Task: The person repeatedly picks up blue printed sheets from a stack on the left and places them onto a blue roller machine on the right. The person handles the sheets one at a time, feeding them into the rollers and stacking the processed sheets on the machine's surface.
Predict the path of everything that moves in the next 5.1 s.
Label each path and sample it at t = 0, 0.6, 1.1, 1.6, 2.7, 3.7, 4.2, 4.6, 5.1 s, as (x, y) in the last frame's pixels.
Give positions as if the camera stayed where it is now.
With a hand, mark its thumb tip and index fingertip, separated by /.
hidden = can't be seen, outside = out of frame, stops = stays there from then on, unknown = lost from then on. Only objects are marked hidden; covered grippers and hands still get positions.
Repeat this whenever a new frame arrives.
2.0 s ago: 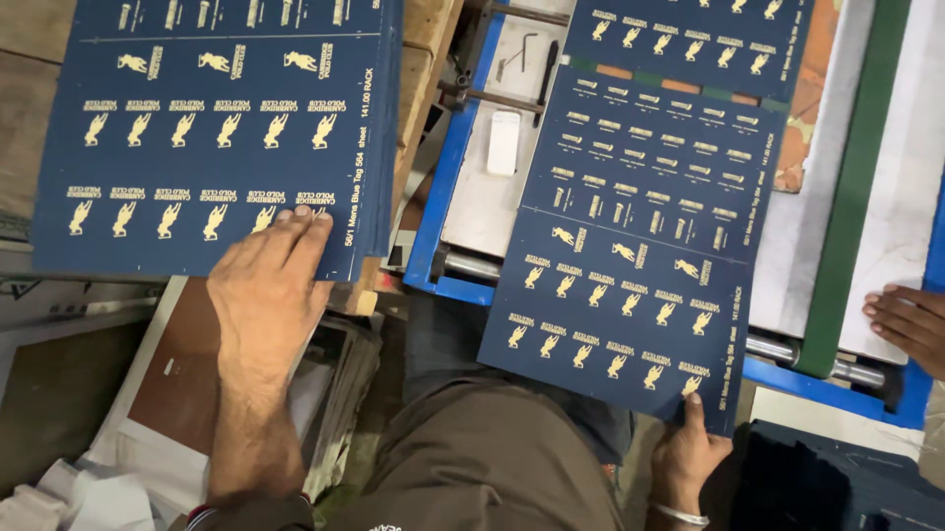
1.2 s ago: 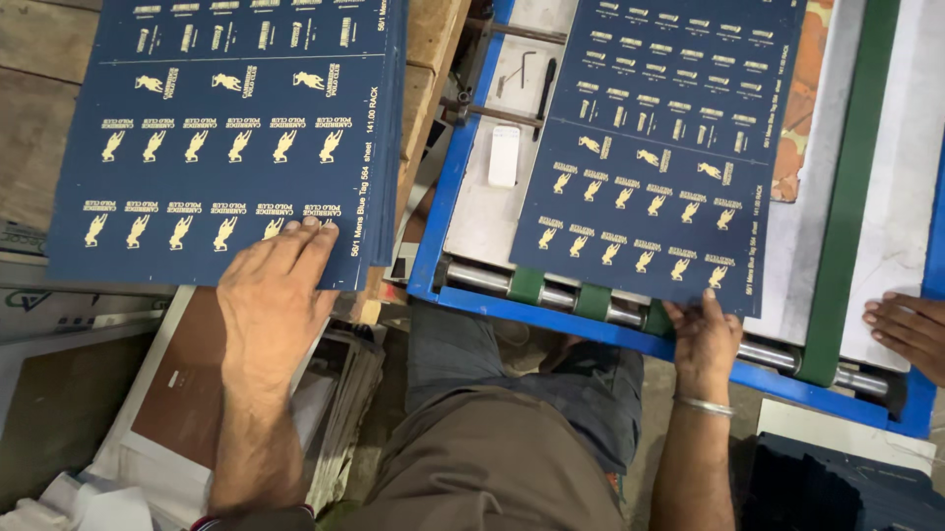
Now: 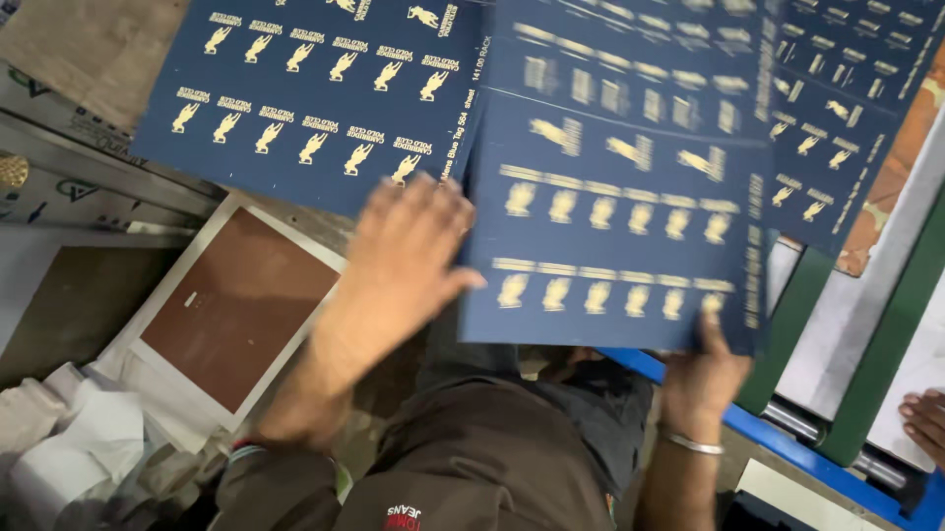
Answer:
blue printed sheet: (628, 125) (714, 230) (714, 229) (746, 166) (901, 69) (901, 69) hidden hidden hidden
blue printed sheet: (332, 52) (332, 52) (332, 52) (332, 52) (700, 157) (771, 210) (880, 49) stops
blue printed sheet: hidden hidden hidden hidden (356, 39) (356, 39) (364, 39) (364, 39) (560, 98)
left hand: (478, 282)/(467, 207) (439, 221)/(426, 195) (435, 261)/(442, 208) (417, 267)/(437, 211) (432, 248)/(435, 189) (409, 258)/(430, 209) (402, 256)/(415, 204) (374, 214)/(387, 175) (532, 337)/(533, 267)
right hand: (706, 311)/(728, 290) (747, 389)/(769, 383) (733, 389)/(755, 379) (736, 329)/(729, 324) (758, 338)/(780, 325) (754, 396)/(766, 383) (722, 353)/(713, 344) (668, 332)/(657, 311) (651, 298)/(652, 281)

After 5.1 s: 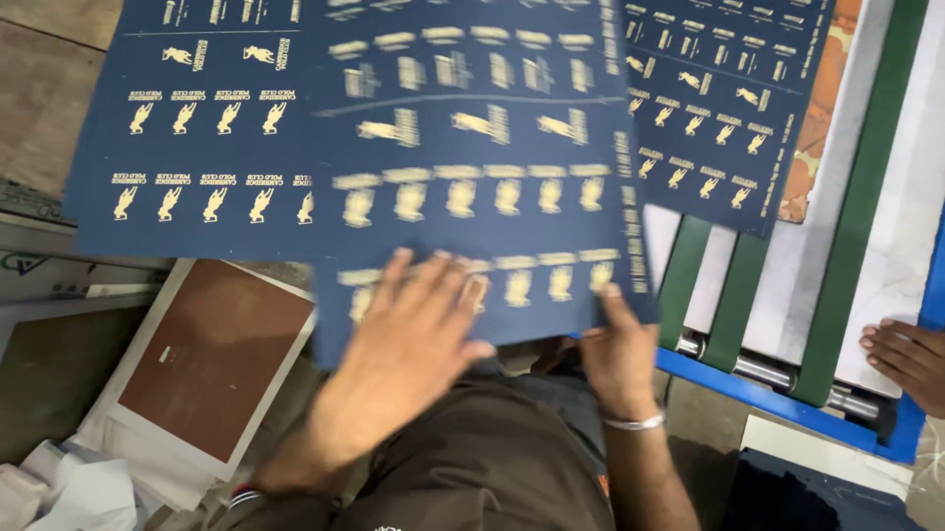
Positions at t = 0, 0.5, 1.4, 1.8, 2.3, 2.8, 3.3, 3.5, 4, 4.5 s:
blue printed sheet: (472, 111) (679, 179) (688, 195) (760, 18) stops
blue printed sheet: (214, 74) (214, 74) (214, 74) (214, 74) (384, 83) (599, 139) (673, 223) (661, 248) (675, 205) (701, 48)
left hand: (487, 349)/(478, 279) (367, 266)/(365, 215) (366, 284)/(370, 232) (365, 286)/(371, 237) (503, 311)/(506, 260) (386, 268)/(365, 205) (361, 258)/(365, 216) (355, 264)/(362, 220) (357, 274)/(367, 226) (319, 260)/(326, 215)
right hand: (607, 288)/(607, 271) (741, 327)/(755, 317) (719, 341)/(732, 332) (687, 326)/(679, 317) (554, 320)/(537, 287) (700, 299)/(710, 285) (721, 380)/(732, 371) (701, 411)/(708, 400) (722, 352)/(733, 340) (673, 346)/(666, 330)

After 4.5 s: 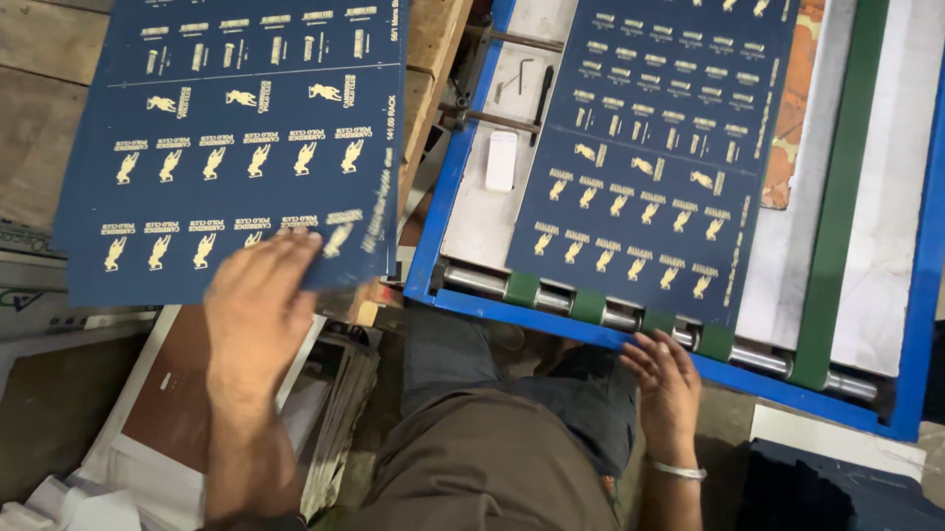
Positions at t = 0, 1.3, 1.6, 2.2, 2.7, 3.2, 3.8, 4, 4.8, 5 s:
blue printed sheet: (244, 89) (671, 213) (648, 215) (613, 229) (639, 148) (672, 10) stops
blue printed sheet: hidden (238, 105) (238, 105) (238, 105) (238, 105) (249, 86) (488, 132) (621, 145) (627, 214) (639, 191)
left hand: (305, 280)/(308, 235) outside outside (378, 287)/(353, 228) (332, 289)/(340, 250) (294, 268)/(300, 232) (533, 440)/(546, 387) outside (341, 280)/(329, 234) (334, 278)/(333, 239)
right hand: (664, 343)/(658, 328) (740, 352)/(754, 338) (728, 369)/(740, 361) (697, 385)/(706, 371) (714, 279)/(726, 272) (681, 286)/(671, 277) (646, 282)/(648, 263) (720, 306)/(741, 296) (703, 367)/(711, 355) (709, 339)/(716, 330)

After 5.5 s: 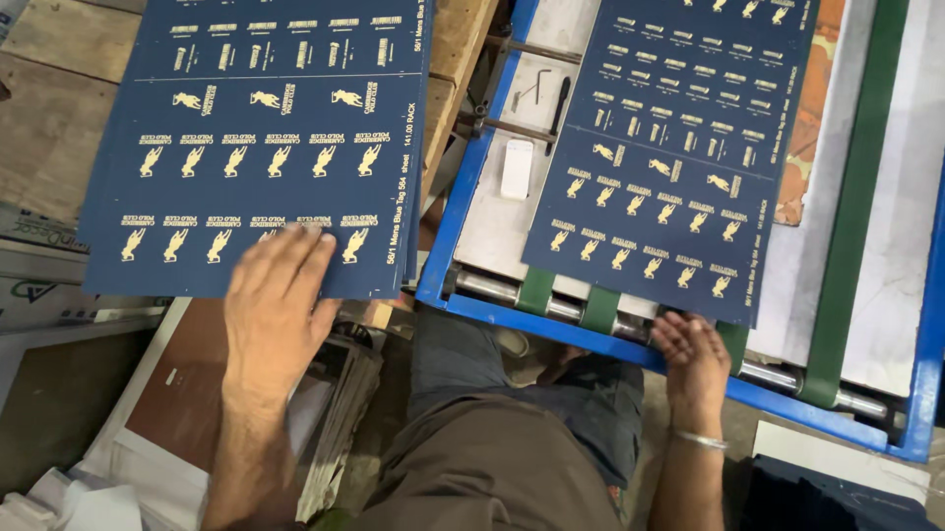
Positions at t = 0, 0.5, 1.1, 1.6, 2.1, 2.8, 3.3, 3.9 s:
blue printed sheet: (269, 89) (315, 108) (648, 158) (638, 235) (653, 199) (678, 100) stops
blue printed sheet: hidden (261, 89) (261, 89) (261, 89) (261, 89) (263, 87) (450, 130) (683, 195)
left hand: (340, 292)/(336, 240) (440, 302)/(438, 259) (362, 268)/(345, 217) (346, 282)/(350, 226) (338, 288)/(355, 238) (299, 261)/(311, 216) (499, 366)/(494, 296) (356, 269)/(358, 226)
right hand: (696, 323)/(687, 314) (563, 323)/(546, 293) (737, 308)/(753, 299) (701, 391)/(710, 381) (707, 353)/(717, 340) (641, 321)/(629, 307) (594, 298)/(594, 271) (734, 346)/(749, 337)

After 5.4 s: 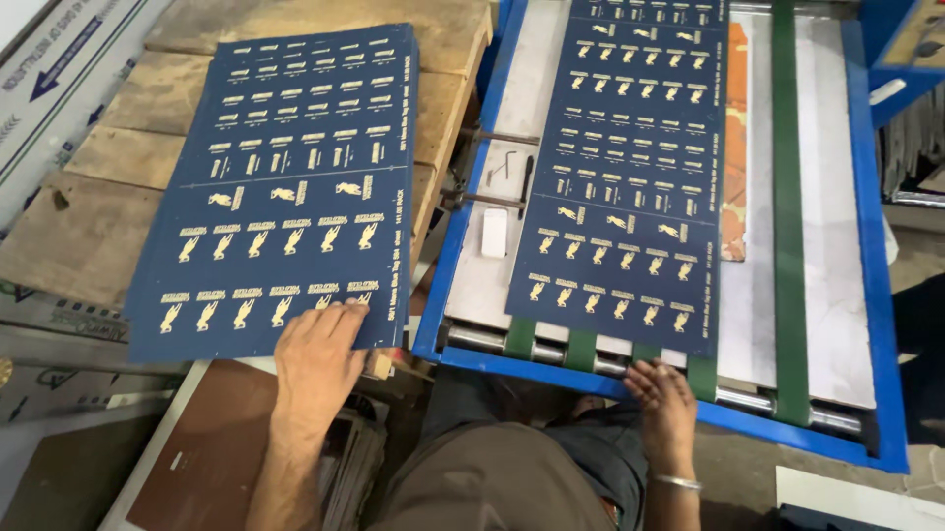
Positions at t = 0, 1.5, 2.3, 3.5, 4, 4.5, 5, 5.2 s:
blue printed sheet: (288, 177) (630, 248) (613, 226) (577, 116) (577, 116) (577, 116) (577, 116) hidden
blue printed sheet: hidden (316, 183) (316, 183) (502, 205) (630, 247) (613, 273) (622, 241) (626, 142)
left hand: (361, 346)/(364, 306) (390, 311)/(386, 276) (370, 324)/(384, 284) (438, 333)/(418, 281) (375, 313)/(384, 271) (366, 317)/(380, 276) (369, 327)/(381, 281) (351, 327)/(368, 281)
right hand: (664, 371)/(655, 362) (739, 373)/(750, 368) (700, 355)/(710, 351) (633, 323)/(634, 309) (717, 383)/(723, 371) (700, 420)/(707, 409) (691, 366)/(695, 364) (649, 369)/(642, 361)

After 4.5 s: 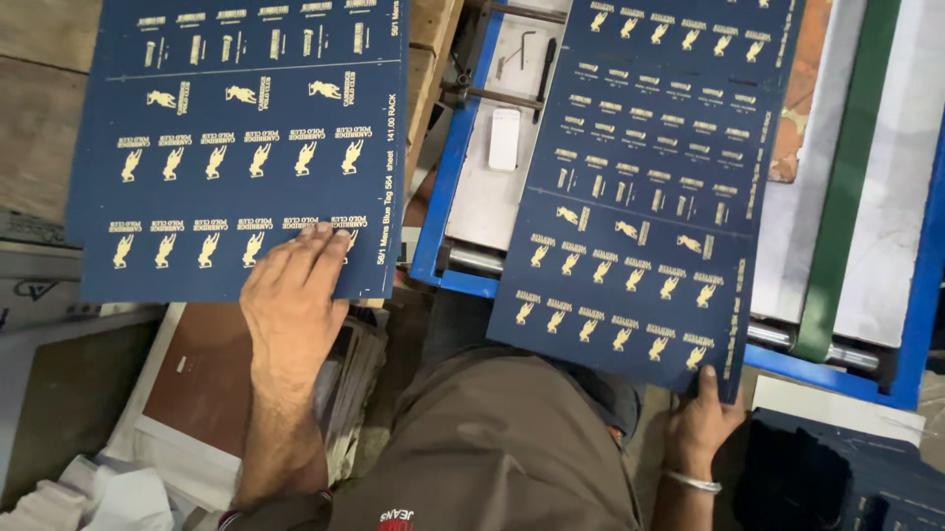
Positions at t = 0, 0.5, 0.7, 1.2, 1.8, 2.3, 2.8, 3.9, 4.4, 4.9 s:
blue printed sheet: (638, 214) (651, 164) (682, 24) stops
blue printed sheet: (244, 83) (244, 83) (240, 98) (380, 113) (664, 167) (632, 198) (648, 192) (706, 50) stops
blue printed sheet: hidden hidden hidden (141, 129) (141, 129) (194, 86) (247, 28) (256, 58) (250, 58) (243, 58)
left hand: (333, 278)/(344, 232) (337, 290)/(345, 238) (314, 296)/(328, 241) (526, 359)/(519, 290) (328, 255)/(327, 221) (226, 187)/(228, 158) (322, 202)/(320, 153) (305, 234)/(297, 185) unknown
right hand: (706, 367)/(715, 355) (706, 307)/(710, 304) (659, 310)/(652, 299) (545, 297)/(536, 272) (741, 304)/(757, 305) (700, 352)/(713, 338) (697, 356)/(703, 343) outside unknown

